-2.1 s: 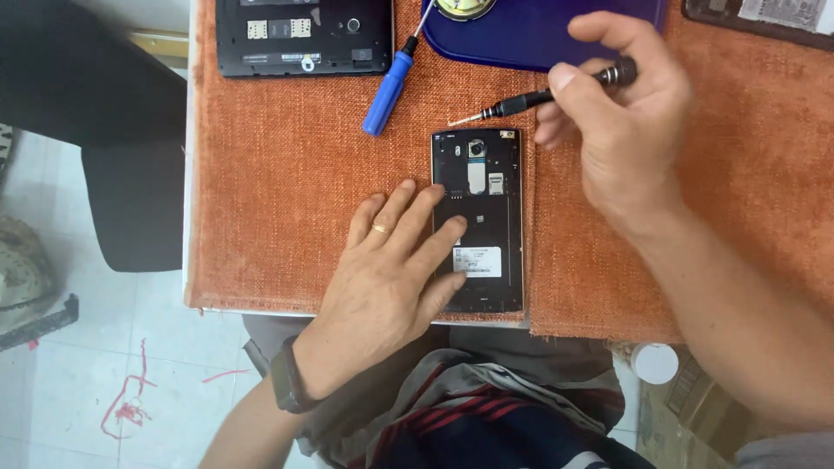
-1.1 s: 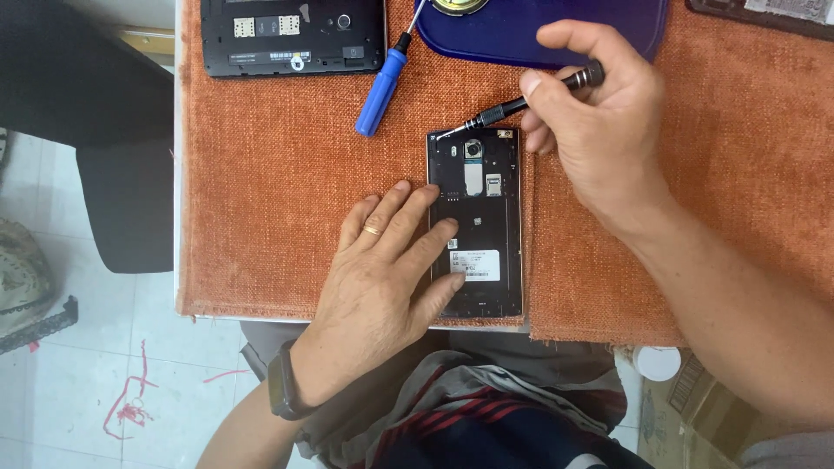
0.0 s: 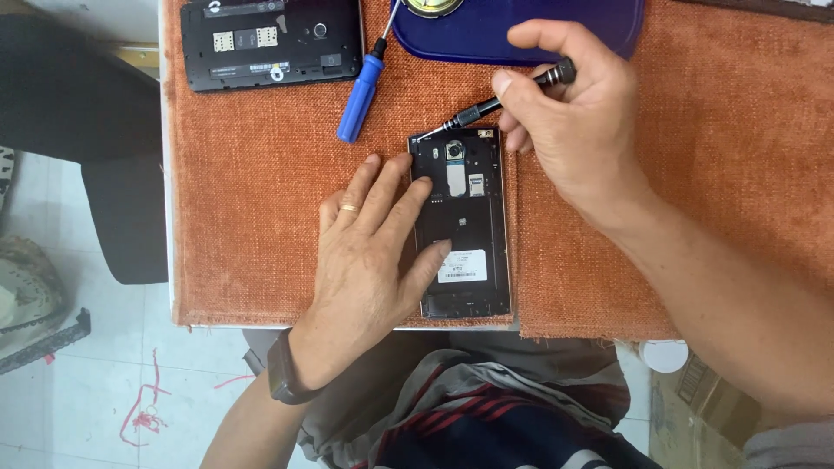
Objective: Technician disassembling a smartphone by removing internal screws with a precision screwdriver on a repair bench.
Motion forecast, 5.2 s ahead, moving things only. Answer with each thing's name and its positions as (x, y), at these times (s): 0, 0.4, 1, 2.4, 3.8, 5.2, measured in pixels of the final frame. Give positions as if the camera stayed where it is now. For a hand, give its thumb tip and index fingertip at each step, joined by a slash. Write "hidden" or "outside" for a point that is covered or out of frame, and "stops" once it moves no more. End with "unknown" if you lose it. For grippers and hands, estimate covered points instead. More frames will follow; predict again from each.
black precision screwdriver: (495, 104) (496, 106) (491, 107) (474, 90) (468, 95) (406, 117)
left hand: (446, 246)/(424, 181) (449, 245)/(427, 179) (452, 245)/(427, 182) (450, 237)/(434, 165) (442, 232)/(431, 181) (423, 277)/(408, 238)
right hand: (494, 78)/(506, 38) (493, 82)/(508, 37) (490, 78)/(500, 46) (484, 64)/(476, 72) (468, 65)/(445, 13) (366, 97)/(350, 90)

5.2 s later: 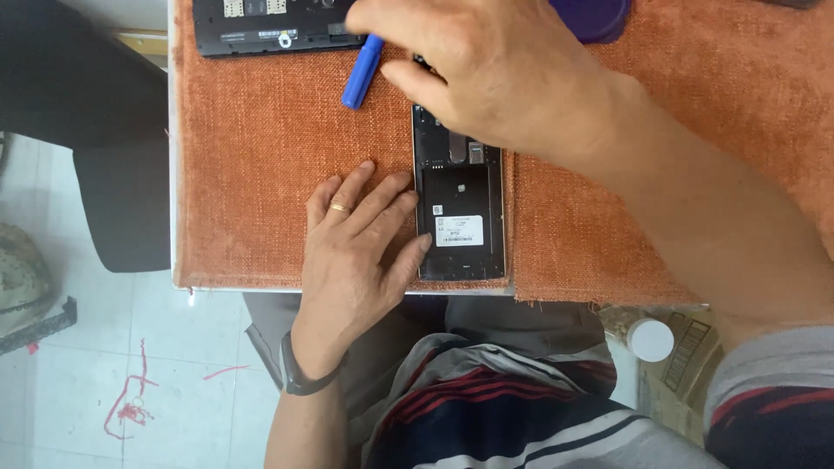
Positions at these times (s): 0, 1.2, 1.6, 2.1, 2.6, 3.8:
black precision screwdriver: (422, 63) (443, 41) (434, 57) (434, 49) hidden (444, 41)
left hand: (429, 234)/(416, 196) (484, 282)/(459, 207) (473, 277)/(457, 221) (470, 276)/(456, 242) stops
right hand: (384, 42)/(371, 32) (436, 39)/(386, 15) (423, 52)/(367, 36) (427, 38)/(357, 13) (435, 48)/(400, 24) (433, 44)/(380, 15)

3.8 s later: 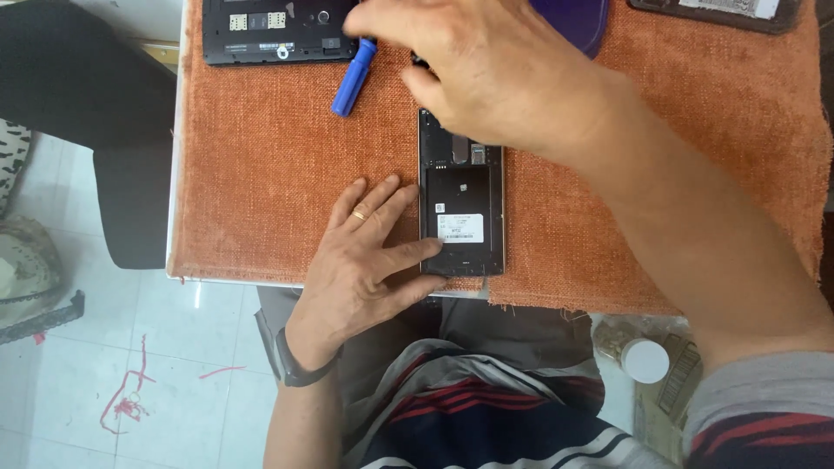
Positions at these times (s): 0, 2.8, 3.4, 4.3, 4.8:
right hand: (408, 61)/(358, 34) (410, 56)/(351, 12) (418, 53)/(352, 24) (406, 50)/(381, 19) (422, 47)/(360, 26)

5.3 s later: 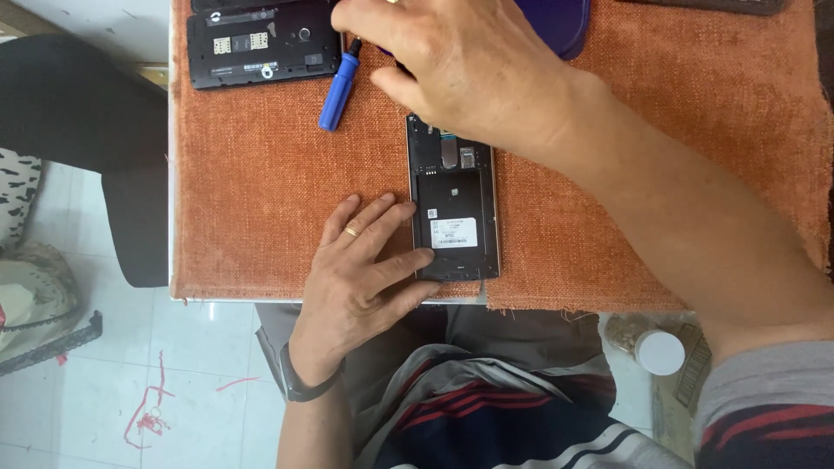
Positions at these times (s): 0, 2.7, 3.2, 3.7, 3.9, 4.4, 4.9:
black precision screwdriver: (403, 68) hidden (395, 88) hidden hidden hidden hidden

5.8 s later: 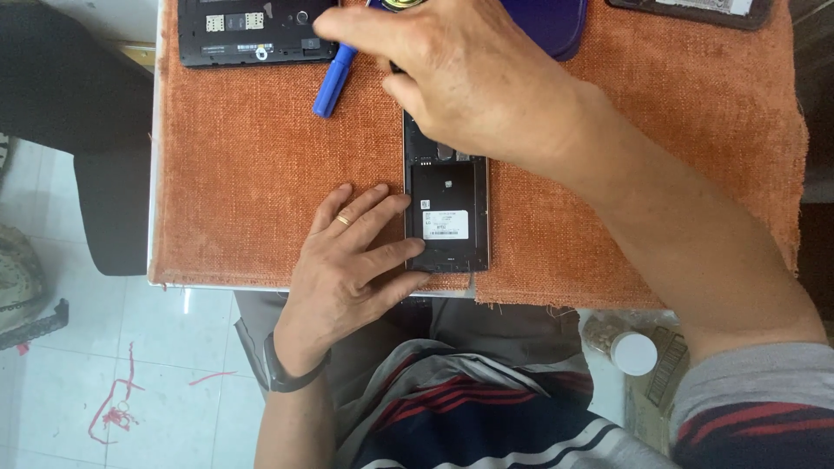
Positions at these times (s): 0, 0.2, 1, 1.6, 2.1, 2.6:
black precision screwdriver: (395, 68) (403, 50) hidden hidden hidden hidden
left hand: (430, 274)/(420, 246) (428, 274)/(419, 246) (432, 274)/(420, 246) (438, 285)/(434, 244) (440, 274)/(428, 241) (439, 255)/(423, 232)
right hand: (388, 61)/(335, 23) (392, 57)/(332, 19) (383, 49)/(345, 30) (413, 55)/(363, 43) (377, 64)/(359, 38) (388, 44)/(348, 23)

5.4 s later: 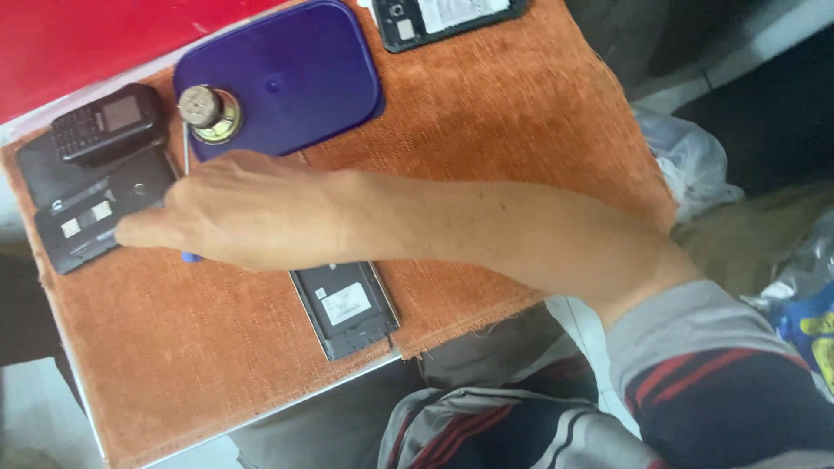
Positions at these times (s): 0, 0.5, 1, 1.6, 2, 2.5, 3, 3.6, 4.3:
right hand: (218, 207)/(182, 233) (218, 212)/(181, 215) (202, 210)/(155, 217) (188, 222)/(158, 232) (212, 217)/(145, 223) (204, 214)/(141, 215) (211, 204)/(165, 208) (220, 206)/(157, 213) (205, 216)/(159, 216)

